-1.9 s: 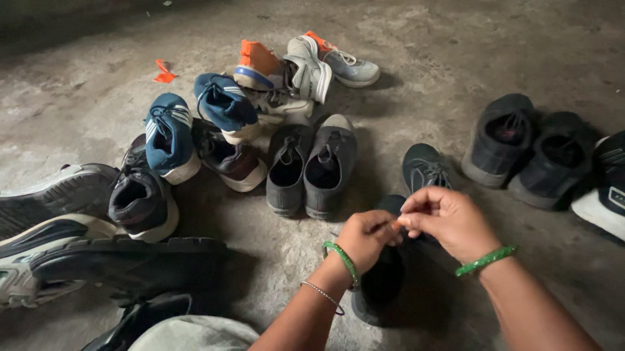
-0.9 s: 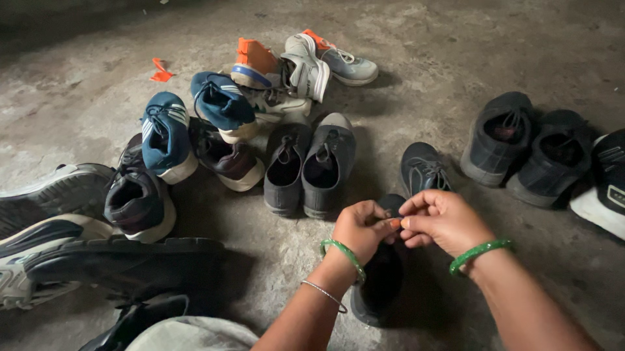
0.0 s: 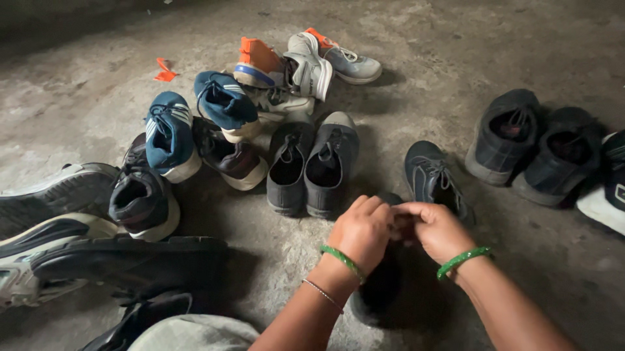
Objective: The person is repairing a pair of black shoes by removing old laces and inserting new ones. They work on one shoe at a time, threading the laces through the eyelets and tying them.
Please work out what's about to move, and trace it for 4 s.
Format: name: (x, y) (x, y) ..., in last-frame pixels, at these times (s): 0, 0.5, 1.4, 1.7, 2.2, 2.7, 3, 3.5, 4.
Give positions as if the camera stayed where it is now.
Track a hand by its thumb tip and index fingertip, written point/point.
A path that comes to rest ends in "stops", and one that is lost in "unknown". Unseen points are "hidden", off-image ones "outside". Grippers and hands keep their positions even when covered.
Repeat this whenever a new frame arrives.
black canvas shoe: (379, 265) (380, 252) (376, 244) (376, 243) (430, 221) (477, 198) (450, 200) (446, 164) (563, 112)
black canvas shoe: (435, 183) (435, 183) (435, 183) (433, 176) (424, 150) (420, 148) (409, 158) (405, 153) (501, 115)
left hand: (385, 225)/(387, 223) (372, 235)/(363, 225) (358, 255)/(341, 254) (353, 245)/(343, 244) (398, 216)/(384, 218) (425, 195)/(413, 176) (404, 195)/(387, 181) (401, 192)/(386, 183) (480, 149)/(463, 138)
right hand: (411, 229)/(388, 216) (419, 218)/(418, 221) (436, 223)/(439, 198) (438, 214)/(431, 195) (484, 167)/(478, 164) (475, 255)/(475, 183) (445, 231)/(446, 183) (441, 208)/(451, 188) (552, 154)/(570, 137)

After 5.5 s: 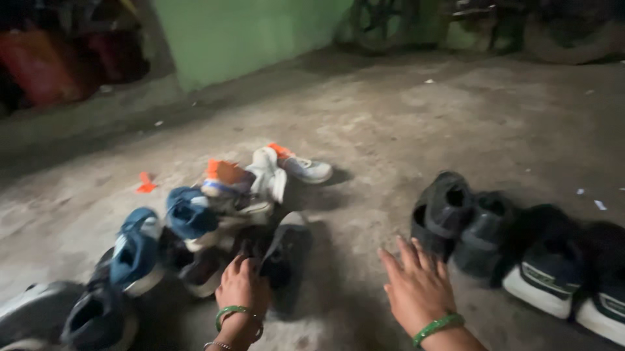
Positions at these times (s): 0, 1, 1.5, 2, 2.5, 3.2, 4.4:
black shoelace: hidden hidden hidden hidden (362, 333) (350, 338) (342, 322)
left hand: (263, 278)/(253, 260) (63, 317)/(56, 315) (93, 297)/(96, 289) (282, 305)/(283, 291) outside outside/(336, 335) (297, 299)/(295, 298)
right hand: (387, 287)/(381, 250) outside outside (339, 338)/(343, 322) (402, 349)/(402, 340) outside/(373, 347) (367, 330)/(373, 326)

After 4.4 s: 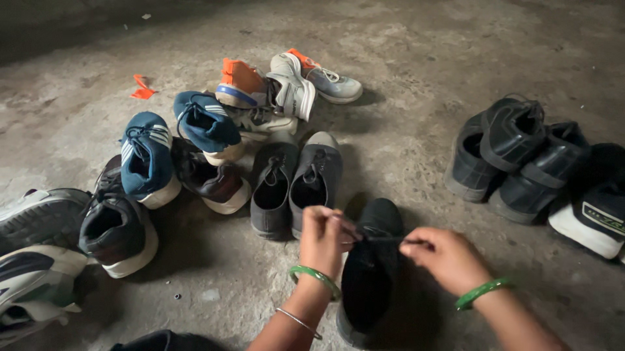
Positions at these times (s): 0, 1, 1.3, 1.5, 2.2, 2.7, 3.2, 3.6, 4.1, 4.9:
black lace-up shoe: (370, 273) (373, 273) (373, 274) (378, 274) (374, 251) (378, 261) (390, 260) (382, 263) (380, 250) (380, 257)
black shoelace: (380, 240) (374, 242) (374, 245) (376, 247) (398, 244) (381, 242) (460, 241) (376, 239) (416, 236) (385, 234)
left hand: (337, 213)/(333, 212) (365, 251)/(358, 243) (366, 247)/(360, 243) (374, 258)/(362, 253) (330, 236)/(340, 228) (349, 240)/(354, 228) (356, 242)/(360, 237) (365, 241)/(360, 239) (356, 235)/(353, 230) (360, 237)/(352, 242)
right hand: (404, 249)/(407, 247) (390, 249)/(386, 238) (378, 252)/(384, 236) (384, 249)/(390, 244) (434, 203)/(424, 226) (393, 253)/(390, 234) (479, 226)/(491, 225) (382, 244)/(392, 241) (429, 225)/(432, 225) (413, 226)/(411, 230)

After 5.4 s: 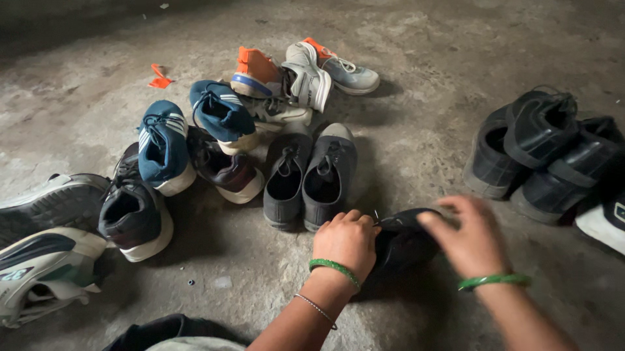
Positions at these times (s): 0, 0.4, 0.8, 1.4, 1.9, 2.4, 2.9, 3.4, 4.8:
black shoelace: (398, 224) (393, 227) (389, 226) (432, 232) (409, 229) (460, 230) (410, 227) (417, 224) (410, 223)
right hand: (424, 217)/(440, 206) (396, 233)/(403, 229) (390, 235)/(400, 232) (455, 219)/(465, 226) (427, 232)/(428, 229) (404, 234)/(402, 229) (408, 232)/(406, 224) (425, 215)/(428, 204) (428, 216)/(431, 218)

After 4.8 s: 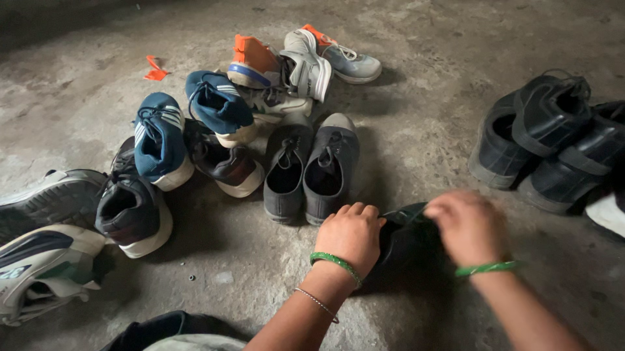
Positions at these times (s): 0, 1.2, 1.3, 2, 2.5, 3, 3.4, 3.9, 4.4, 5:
black lace-up shoe: (402, 244) (406, 247) (407, 248) (400, 246) (382, 258) (372, 235) (380, 235) (381, 240) (382, 236) (386, 235)
black shoelace: (414, 216) (413, 215) (411, 214) (454, 226) (421, 206) (414, 213) (489, 238) (450, 204) (468, 231) (499, 214)
left hand: (382, 221)/(372, 223) (406, 260)/(396, 233) (401, 255)/(400, 231) (377, 229)/(379, 216) (380, 221)/(375, 220) (353, 202)/(346, 205) (359, 209)/(355, 209) (370, 217)/(367, 212) (365, 213)/(360, 213) (373, 219)/(372, 207)
right hand: (432, 209)/(436, 211) (419, 216)/(423, 214) (417, 216)/(422, 216) (466, 205)/(476, 186) (390, 236)/(406, 224) (473, 201)/(469, 197) (553, 206)/(553, 209) (406, 232)/(408, 227) (521, 228)/(540, 213) (455, 241)/(462, 226)

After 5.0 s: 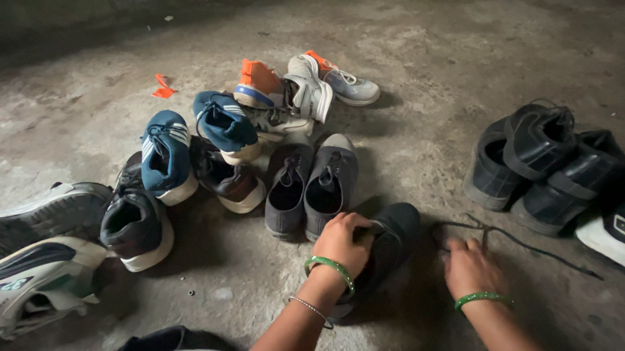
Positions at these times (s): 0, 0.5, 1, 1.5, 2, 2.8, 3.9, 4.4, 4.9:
black lace-up shoe: (381, 252) (385, 253) (362, 247) (373, 234) (369, 237) (366, 249) (384, 290) (388, 296) (388, 296)
black shoelace: (488, 232) (523, 250) (375, 228) (258, 275) (262, 270) (247, 277) (256, 286) (257, 289) (263, 289)
left hand: (369, 236)/(368, 224) (379, 238)/(386, 227) (210, 212)/(202, 206) (361, 259)/(384, 208) (353, 249)/(365, 237) (325, 234)/(327, 230) (357, 245)/(358, 241) (366, 256)/(368, 239) (367, 263)/(368, 254)
right hand: (447, 258)/(453, 244) (411, 243)/(406, 241) (495, 240)/(494, 243) (396, 248)/(396, 236) (419, 243)/(413, 240) (385, 273)/(398, 237) (382, 262)/(391, 215) (394, 257)/(393, 249) (390, 287)/(383, 247)

